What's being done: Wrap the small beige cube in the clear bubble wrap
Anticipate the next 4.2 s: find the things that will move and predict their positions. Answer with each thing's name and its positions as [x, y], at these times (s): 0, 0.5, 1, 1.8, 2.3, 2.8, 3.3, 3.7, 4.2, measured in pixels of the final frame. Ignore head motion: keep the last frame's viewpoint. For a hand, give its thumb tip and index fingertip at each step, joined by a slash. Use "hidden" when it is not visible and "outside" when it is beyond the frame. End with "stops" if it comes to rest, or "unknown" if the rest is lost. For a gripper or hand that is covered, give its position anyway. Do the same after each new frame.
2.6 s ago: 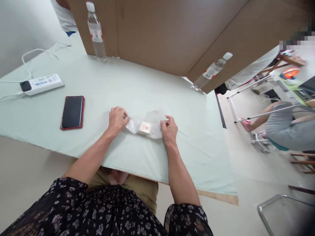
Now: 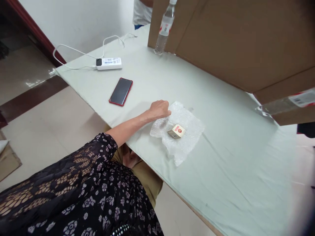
small beige cube with red logo: [177, 132] [177, 132] [177, 132] [177, 129] [212, 148] stops
left hand: [167, 112]/[164, 111] [165, 112]/[164, 114] [163, 111]/[163, 113] [162, 136]/[171, 121] [160, 134]/[171, 122] [161, 140]/[171, 126] [168, 128]/[175, 120] [165, 125]/[171, 115] [150, 138]/[156, 130]

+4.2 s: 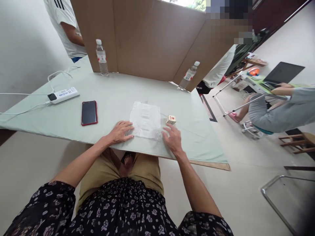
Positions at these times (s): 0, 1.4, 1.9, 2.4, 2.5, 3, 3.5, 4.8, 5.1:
small beige cube with red logo: [171, 120] [145, 119] [146, 119] [148, 119] [148, 119] [148, 123] [142, 122] [148, 122] [149, 123]
clear bubble wrap sheet: [146, 121] [146, 121] [145, 115] [146, 114] [146, 114] [146, 117] [145, 115] [150, 117] [151, 119]
left hand: [132, 135]/[134, 128] [132, 136]/[136, 128] [136, 122]/[137, 123] [146, 117]/[142, 120] [147, 117]/[143, 120] [145, 120]/[142, 122] [139, 120]/[138, 119] [144, 122]/[146, 124] [146, 123]/[147, 123]
right hand: [163, 131]/[162, 127] [145, 124]/[145, 116] [147, 129]/[148, 122] [151, 119]/[151, 121] [151, 119]/[151, 121] [153, 120]/[153, 120] [145, 125]/[143, 122] [149, 126]/[146, 119] [159, 124]/[163, 121]

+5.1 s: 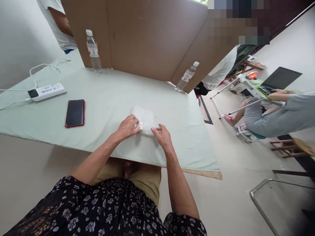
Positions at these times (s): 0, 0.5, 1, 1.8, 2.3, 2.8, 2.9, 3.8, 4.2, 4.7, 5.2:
clear bubble wrap sheet: [144, 121] [144, 120] [140, 117] [140, 120] [141, 119] [141, 125] [141, 127] [142, 125] [141, 126] [141, 126] [141, 123]
left hand: [138, 126]/[138, 126] [139, 127]/[140, 127] [138, 127]/[141, 121] [139, 125]/[139, 118] [138, 126]/[141, 123] [140, 127]/[138, 119] [139, 127]/[139, 122] [140, 129]/[143, 120] [141, 130]/[145, 123] [142, 127]/[144, 123] [138, 126]/[141, 122]
right hand: [152, 128]/[156, 123] [146, 124]/[154, 116] [140, 123]/[143, 115] [146, 122]/[147, 115] [139, 117]/[143, 118] [140, 126]/[138, 124] [139, 131]/[138, 123] [142, 125]/[142, 122] [146, 123]/[143, 120] [140, 128]/[147, 117] [141, 124]/[148, 116]

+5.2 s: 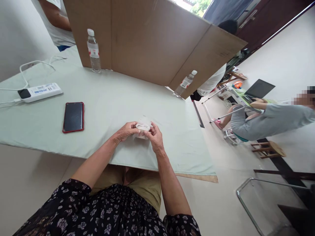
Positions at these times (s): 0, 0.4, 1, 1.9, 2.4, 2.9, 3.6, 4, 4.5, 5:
small beige cube with red logo: [143, 130] [140, 131] [139, 131] [138, 128] stops
clear bubble wrap sheet: [143, 128] [141, 129] [139, 130] [138, 128] stops
left hand: [141, 132]/[143, 127] [141, 130]/[142, 127] [140, 129]/[140, 128] [136, 125]/[137, 123] [137, 125]/[137, 123] [134, 124]/[136, 120] [135, 126]/[139, 126] [134, 125]/[137, 125] [134, 125]/[136, 126] [131, 124]/[134, 124]
right hand: [144, 130]/[149, 121] [145, 126]/[147, 119] [143, 122]/[142, 125] [140, 123]/[137, 123] [140, 126]/[137, 125] [138, 129]/[136, 126] [139, 129]/[138, 125] [139, 129]/[137, 127] [139, 129]/[138, 123] [143, 127]/[144, 120]

